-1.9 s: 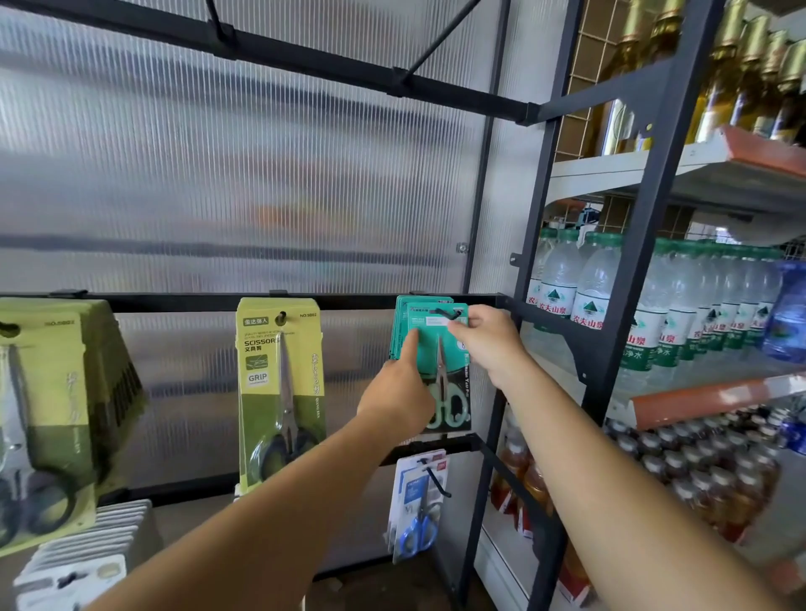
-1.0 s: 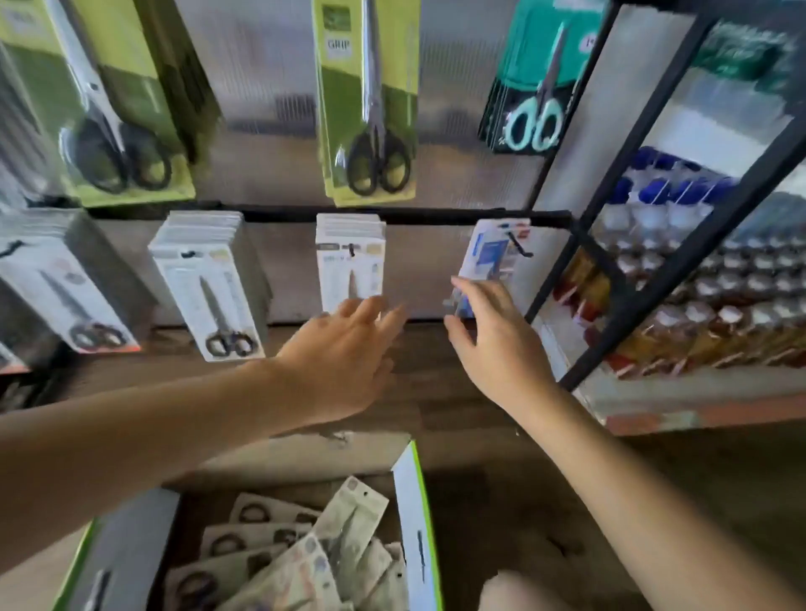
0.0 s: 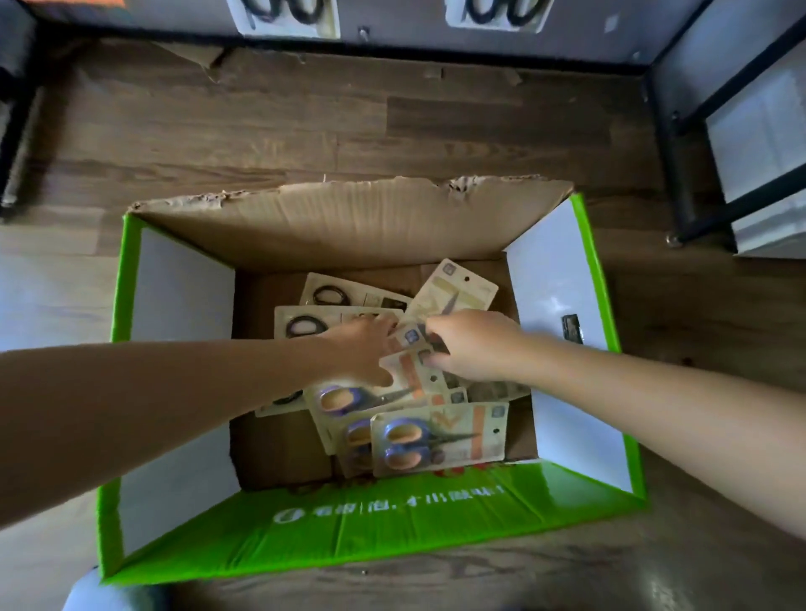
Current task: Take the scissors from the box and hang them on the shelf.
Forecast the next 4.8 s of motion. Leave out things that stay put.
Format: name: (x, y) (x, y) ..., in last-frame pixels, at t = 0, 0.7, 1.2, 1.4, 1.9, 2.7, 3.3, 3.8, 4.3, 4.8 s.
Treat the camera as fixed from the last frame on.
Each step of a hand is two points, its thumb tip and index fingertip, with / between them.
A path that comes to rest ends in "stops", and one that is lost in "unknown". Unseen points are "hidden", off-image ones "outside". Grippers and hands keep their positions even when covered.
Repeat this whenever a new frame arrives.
purple and orange scissors pack: (440, 438) (406, 421) (370, 309) (354, 311) (358, 294) hidden hidden hidden hidden hidden
purple and orange scissors pack: hidden hidden (375, 363) (372, 363) (331, 308) hidden hidden hidden hidden hidden
left hand: (393, 384)/(395, 338) (404, 371)/(384, 373) (365, 347)/(361, 315) (360, 348)/(341, 310) (374, 326)/(363, 282) unknown
right hand: (420, 355)/(431, 344) (416, 385)/(441, 368) (403, 266)/(445, 231) (380, 280)/(396, 294) (335, 283)/(372, 271) unknown

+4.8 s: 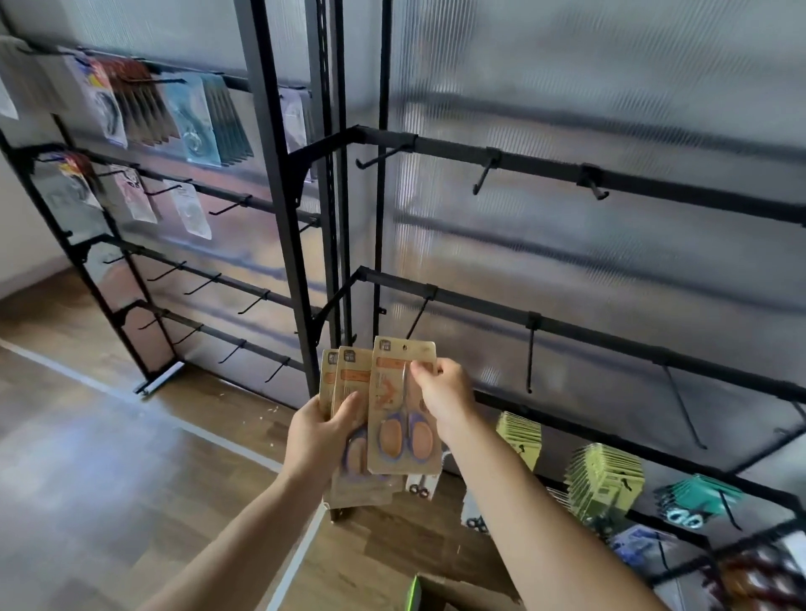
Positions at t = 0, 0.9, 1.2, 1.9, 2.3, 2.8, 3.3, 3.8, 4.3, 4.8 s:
purple and orange scissors pack: (404, 406) (386, 390) (401, 361) (419, 321) (397, 302) stops
purple and orange scissors pack: (359, 420) (332, 388) (344, 380) (354, 377) (351, 384) (368, 395) (399, 400) (403, 396) (412, 349) (422, 327)
purple and orange scissors pack: (335, 413) (307, 375) (317, 367) (331, 363) (319, 368) (331, 400) (323, 392) (340, 389) (350, 373) (356, 366)
purple and orange scissors pack: (327, 409) (303, 371) (314, 362) (326, 359) (316, 366) (323, 386) (310, 374) (329, 372) (341, 358) (348, 350)
left hand: (357, 395)/(359, 400) (328, 363)/(328, 373) (339, 354)/(338, 366) (349, 354)/(352, 359) (345, 357)/(348, 364) (351, 355)/(360, 373) (322, 348)/(326, 367) (340, 346)/(344, 365) (349, 335)/(353, 350) (358, 327)/(361, 347)
right hand: (414, 360)/(415, 366) (409, 363)/(409, 368) (422, 343)/(419, 355) (442, 310)/(443, 323) (418, 328)/(419, 337) (382, 361)/(401, 354) (413, 366)/(423, 356) (415, 369)/(424, 363) (426, 330)/(429, 337) (435, 309)/(443, 322)

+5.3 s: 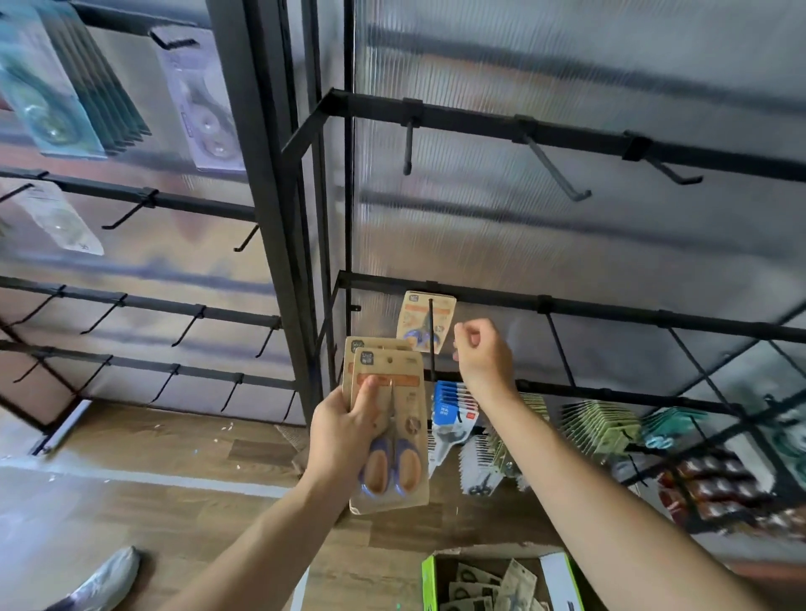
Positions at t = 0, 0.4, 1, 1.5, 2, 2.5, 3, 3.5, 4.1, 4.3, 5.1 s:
purple and orange scissors pack: (389, 428) (418, 430) (446, 450) (441, 435) (433, 391) (427, 334) (426, 321) stops
purple and orange scissors pack: (368, 409) (379, 418) (368, 438) (364, 435) (376, 420) (382, 400) (395, 394) (441, 424) (437, 434) (436, 437) (431, 377)
left hand: (374, 377)/(385, 391) (403, 383)/(409, 392) (350, 396)/(369, 420) (344, 391)/(361, 422) (360, 379)/(378, 405) (367, 360)/(387, 375) (385, 355)/(402, 365) (423, 379)/(424, 398) (426, 389)/(419, 391) (419, 394)/(418, 395) (406, 384)/(428, 344)
right hand: (460, 323)/(460, 332) (425, 367)/(440, 357) (460, 394)/(465, 377) (456, 386)/(458, 377) (442, 355)/(452, 357) (440, 314)/(453, 323) (466, 314)/(470, 322) (462, 355)/(464, 361) (454, 377)/(462, 377) (452, 379)/(461, 379) (445, 344)/(454, 349)

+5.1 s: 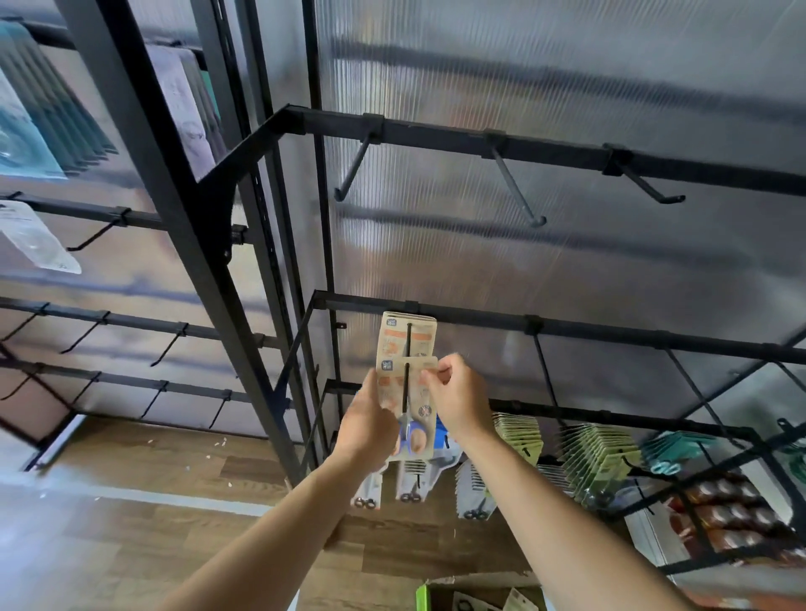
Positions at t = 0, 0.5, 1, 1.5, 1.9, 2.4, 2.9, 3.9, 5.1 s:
purple and orange scissors pack: (407, 406) (408, 355) stops
left hand: (376, 416)/(401, 372) (394, 363)/(399, 325) (382, 446)/(372, 397) outside/(455, 561) outside outside outside outside outside
right hand: (422, 371)/(432, 376) (422, 331)/(436, 334) (437, 420)/(449, 392) outside/(558, 596) outside outside outside outside outside

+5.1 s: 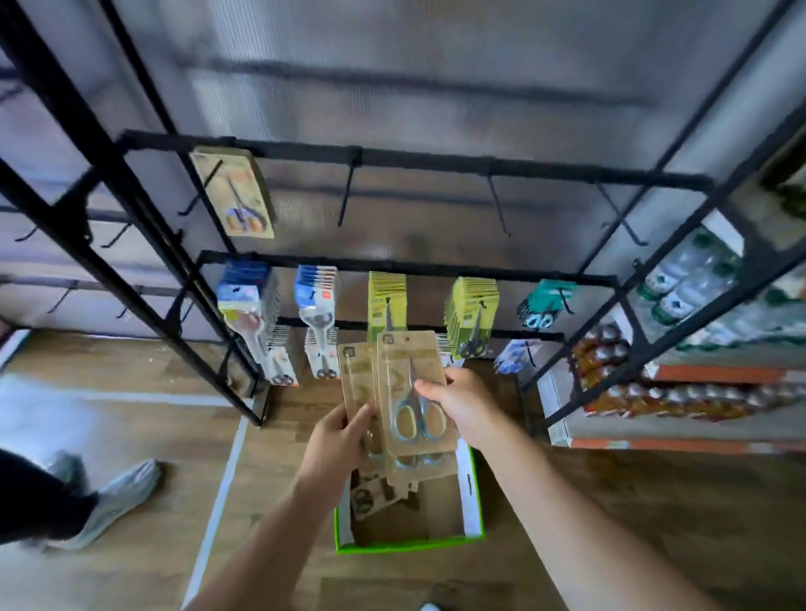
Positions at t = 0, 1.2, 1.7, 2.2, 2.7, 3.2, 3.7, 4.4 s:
blue and yellow scissors pack: (414, 393) (337, 296) (362, 290) (358, 277) (362, 227) (361, 198) (355, 200) (355, 200)
blue and yellow scissors pack: (397, 422) (261, 335) (265, 324) (283, 312) (296, 283) (295, 276) (289, 276) (339, 287)
blue and yellow scissors pack: (364, 403) (250, 315) (261, 305) (276, 295) (296, 270) (294, 264) (270, 262) (272, 271)
left hand: (371, 409)/(379, 417) (251, 300)/(257, 315) (253, 289)/(256, 298) (267, 279)/(272, 289) (286, 256)/(286, 272) (285, 250)/(289, 261) (267, 246)/(273, 254) (255, 246)/(265, 273)
right hand: (412, 387)/(417, 385) (340, 255)/(353, 237) (370, 249)/(375, 235) (363, 241)/(371, 233) (373, 193)/(378, 206) (375, 184)/(384, 201) (359, 198)/(361, 218) (346, 239)/(360, 229)

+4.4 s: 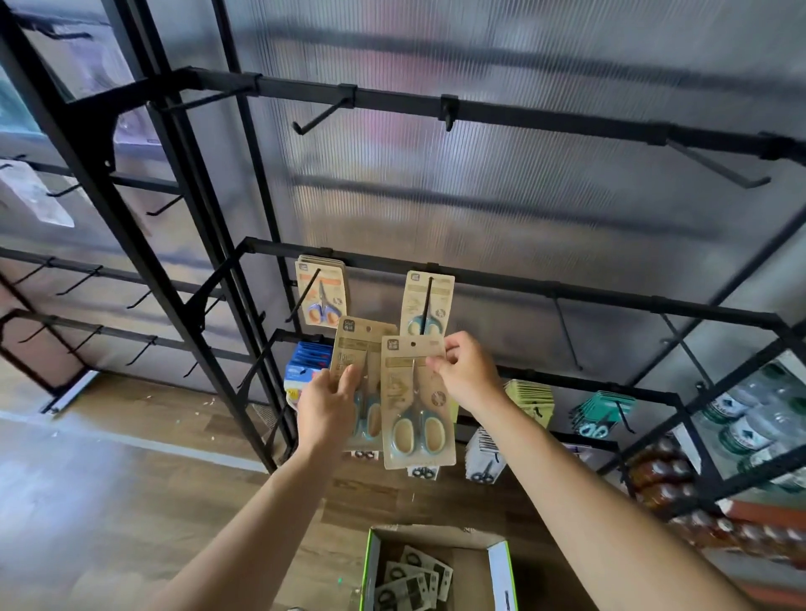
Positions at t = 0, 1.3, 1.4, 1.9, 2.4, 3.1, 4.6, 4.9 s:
blue and yellow scissors pack: (417, 402) (419, 394) (418, 394) (425, 369) (429, 311) (430, 292) stops
blue and yellow scissors pack: (359, 382) (356, 381) (354, 380) (368, 369) (371, 354) (407, 361) (416, 385) (429, 324)
left hand: (349, 360)/(352, 384) (342, 359)/(347, 377) (342, 357)/(345, 376) (357, 346)/(359, 369) (362, 335)/(362, 355) (388, 336)/(394, 356) (403, 369)/(398, 319) (422, 341)/(429, 303)
right hand: (426, 356)/(438, 346) (433, 358)/(443, 358) (433, 357)/(441, 355) (435, 334)/(442, 339) (442, 290)/(451, 303) (446, 302)/(442, 310) (437, 339)/(442, 340) (436, 313)/(447, 320)

